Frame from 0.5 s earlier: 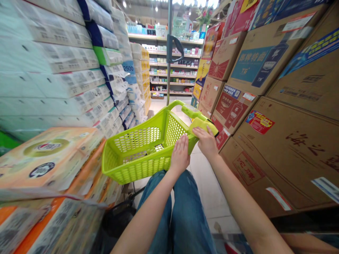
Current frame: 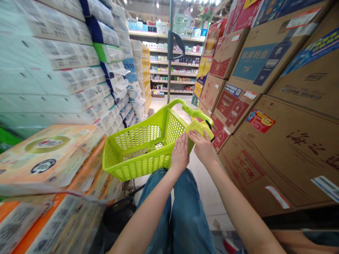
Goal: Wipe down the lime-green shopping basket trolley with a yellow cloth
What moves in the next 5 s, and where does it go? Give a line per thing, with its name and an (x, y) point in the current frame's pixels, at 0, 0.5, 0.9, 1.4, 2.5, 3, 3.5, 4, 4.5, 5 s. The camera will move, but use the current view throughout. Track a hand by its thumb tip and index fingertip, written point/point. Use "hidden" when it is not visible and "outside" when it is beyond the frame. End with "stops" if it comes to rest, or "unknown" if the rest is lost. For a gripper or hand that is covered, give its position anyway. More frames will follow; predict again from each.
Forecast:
lime-green shopping basket trolley: (156, 143) (156, 142) (156, 142) (160, 139) (176, 133) (175, 141) (176, 147) (171, 144) (155, 145) (155, 143)
yellow cloth with black edge: (200, 131) (199, 130) (207, 119) (217, 125) (180, 142) (160, 145) (157, 152) (149, 155) (186, 150) (165, 148)
left hand: (186, 153)/(188, 135) (186, 153)/(188, 135) (186, 154)/(188, 135) (190, 157)/(190, 140) (164, 141)/(165, 130) (160, 153)/(156, 140) (155, 160)/(151, 147) (140, 167)/(137, 144) (137, 171)/(135, 152) (138, 172)/(137, 152)
right hand: (198, 142)/(188, 133) (196, 141)/(186, 133) (208, 126)/(202, 126) (216, 137)/(208, 134) (166, 153)/(160, 136) unknown

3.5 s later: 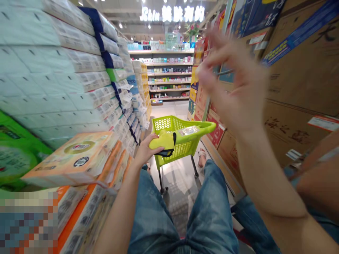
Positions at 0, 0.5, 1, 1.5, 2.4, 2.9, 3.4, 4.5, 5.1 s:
lime-green shopping basket trolley: (177, 137) (173, 134) (162, 136) (162, 135) (161, 139) stops
yellow cloth with black edge: (164, 142) (159, 142) (183, 135) (169, 138) (170, 142) (166, 144) (165, 144) (172, 141) (175, 136)
left hand: (163, 147)/(159, 139) (154, 150)/(150, 136) (151, 155)/(150, 141) (152, 156)/(151, 141) (154, 161)/(152, 144) stops

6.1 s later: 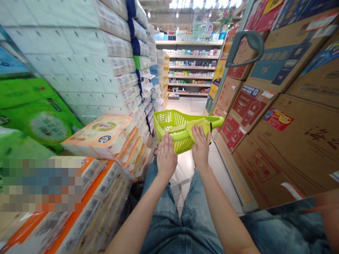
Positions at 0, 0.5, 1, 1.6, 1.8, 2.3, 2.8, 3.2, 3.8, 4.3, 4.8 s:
yellow cloth with black edge: (199, 131) (200, 131) (192, 135) (184, 137) (200, 132) (185, 136) (181, 137) (191, 135) (197, 131) (196, 133) (204, 128)
right hand: (194, 144)/(188, 128) (194, 145)/(189, 128) (187, 148)/(181, 131) (184, 150)/(176, 135) (192, 147)/(186, 129) (185, 149)/(177, 132) (182, 150)/(175, 134) (187, 148)/(181, 131) (194, 146)/(190, 128) (188, 147)/(184, 129) (202, 142)/(199, 124)

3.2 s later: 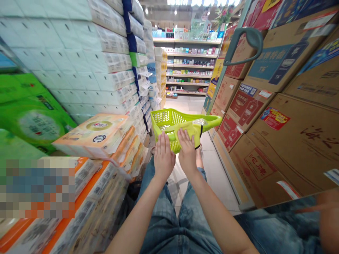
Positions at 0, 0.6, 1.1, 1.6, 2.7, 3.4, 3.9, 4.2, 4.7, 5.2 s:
yellow cloth with black edge: (189, 135) (194, 130) (194, 133) (201, 127) (195, 130) (195, 129) (181, 136) (197, 130) (195, 129) (183, 134)
right hand: (184, 148)/(178, 130) (192, 145)/(187, 127) (185, 146)/(181, 128) (200, 142)/(197, 123) (193, 145)/(189, 128) (195, 143)/(188, 129) (177, 149)/(170, 136) (195, 145)/(191, 130) (193, 145)/(187, 131) (184, 147)/(175, 134)

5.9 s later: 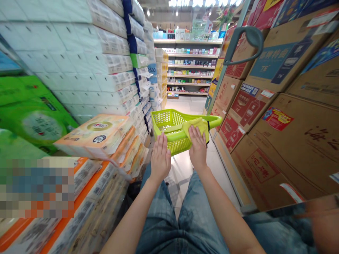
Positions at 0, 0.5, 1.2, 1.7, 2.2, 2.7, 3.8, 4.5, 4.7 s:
yellow cloth with black edge: (195, 129) (187, 133) (194, 128) (191, 129) (195, 129) (189, 131) (179, 135) (191, 131) (194, 131)
right hand: (193, 145)/(187, 128) (187, 146)/(176, 132) (192, 144)/(183, 127) (188, 144)/(179, 127) (194, 143)/(184, 129) (187, 145)/(178, 131) (177, 150)/(167, 135) (189, 147)/(179, 131) (188, 146)/(181, 129)

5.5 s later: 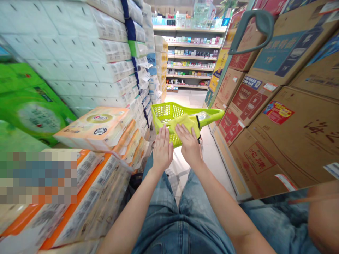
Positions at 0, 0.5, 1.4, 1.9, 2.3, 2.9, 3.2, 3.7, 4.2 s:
yellow cloth with black edge: (184, 128) (182, 128) (199, 121) (194, 124) (181, 129) (182, 128) (198, 121) (189, 125) (181, 129)
right hand: (185, 142)/(174, 126) (179, 144)/(169, 129) (196, 138)/(190, 120) (192, 140)/(183, 123) (178, 144)/(169, 128) (178, 143)/(168, 128) (197, 137)/(189, 120) (189, 140)/(178, 126) (180, 143)/(170, 128)

